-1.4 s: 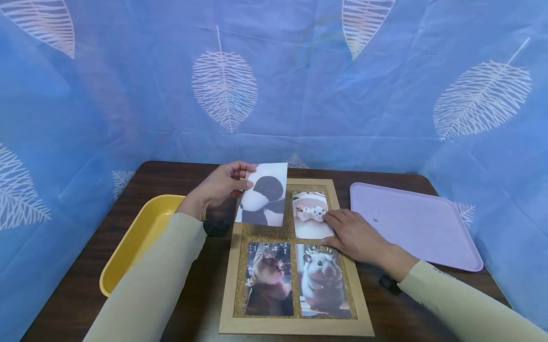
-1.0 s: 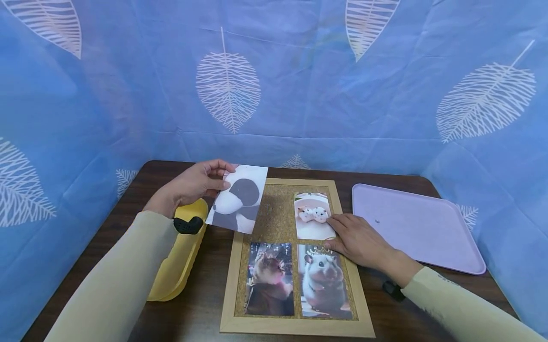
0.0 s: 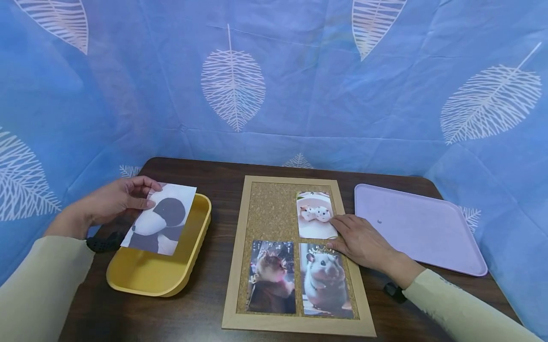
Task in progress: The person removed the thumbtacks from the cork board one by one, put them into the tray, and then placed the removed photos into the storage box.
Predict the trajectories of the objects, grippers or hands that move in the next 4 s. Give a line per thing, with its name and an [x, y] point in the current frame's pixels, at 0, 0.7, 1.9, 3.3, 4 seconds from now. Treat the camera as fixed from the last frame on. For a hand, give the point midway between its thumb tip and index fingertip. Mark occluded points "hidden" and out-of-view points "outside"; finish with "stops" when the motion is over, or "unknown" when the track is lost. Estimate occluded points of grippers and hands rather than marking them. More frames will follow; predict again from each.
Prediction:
black-and-white panda photo: [160, 219] [169, 240] [176, 244] [176, 246] [179, 249]
left hand: [166, 199] [177, 217] [179, 226] [177, 231] [189, 210]

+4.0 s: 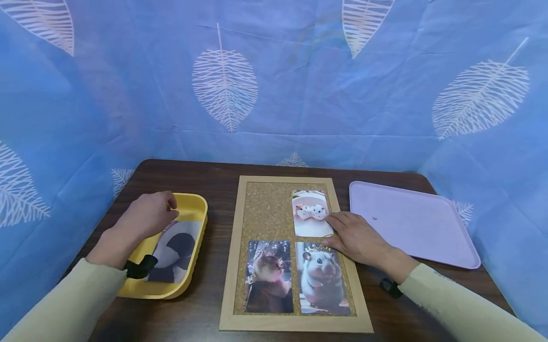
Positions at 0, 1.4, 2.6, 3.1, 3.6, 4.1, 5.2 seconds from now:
left hand: [183, 213] [312, 208] unknown
right hand: [332, 230] [337, 225] [341, 208] [332, 189] [318, 190] [315, 191] [313, 192]

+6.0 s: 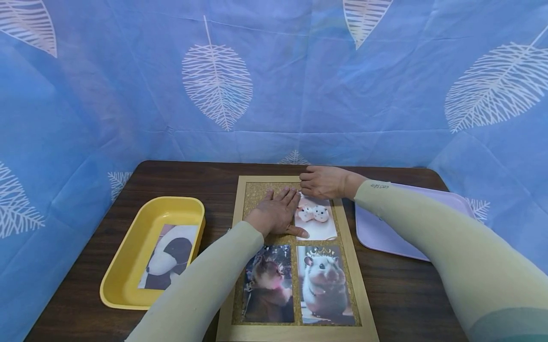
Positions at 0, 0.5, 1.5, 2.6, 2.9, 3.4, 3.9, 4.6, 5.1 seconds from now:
right hand: [314, 192] [316, 192] [315, 191] [313, 191] [313, 191] [313, 191] [324, 186] [374, 190] [402, 210]

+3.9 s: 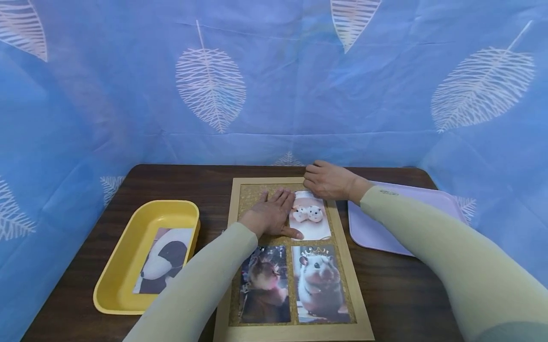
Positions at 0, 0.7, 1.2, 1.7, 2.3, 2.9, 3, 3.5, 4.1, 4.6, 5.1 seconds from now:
right hand: [317, 186] [365, 189] [392, 208] [397, 216] [386, 210] [343, 211] [339, 215] [333, 223] stops

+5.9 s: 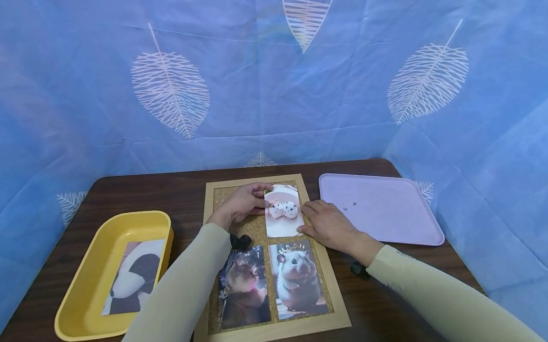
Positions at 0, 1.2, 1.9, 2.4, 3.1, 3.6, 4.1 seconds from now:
photo of two white hamsters: [283, 211] [262, 199] [229, 200] [187, 202] [124, 242] [117, 273] [123, 276]
left hand: [278, 196] [256, 182] [225, 180] [180, 182] [125, 219] [124, 246] [129, 251]

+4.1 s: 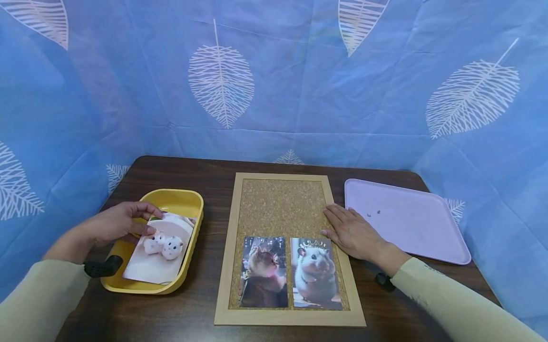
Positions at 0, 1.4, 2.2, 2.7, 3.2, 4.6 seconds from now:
left hand: [167, 225] [163, 227] [266, 252] stops

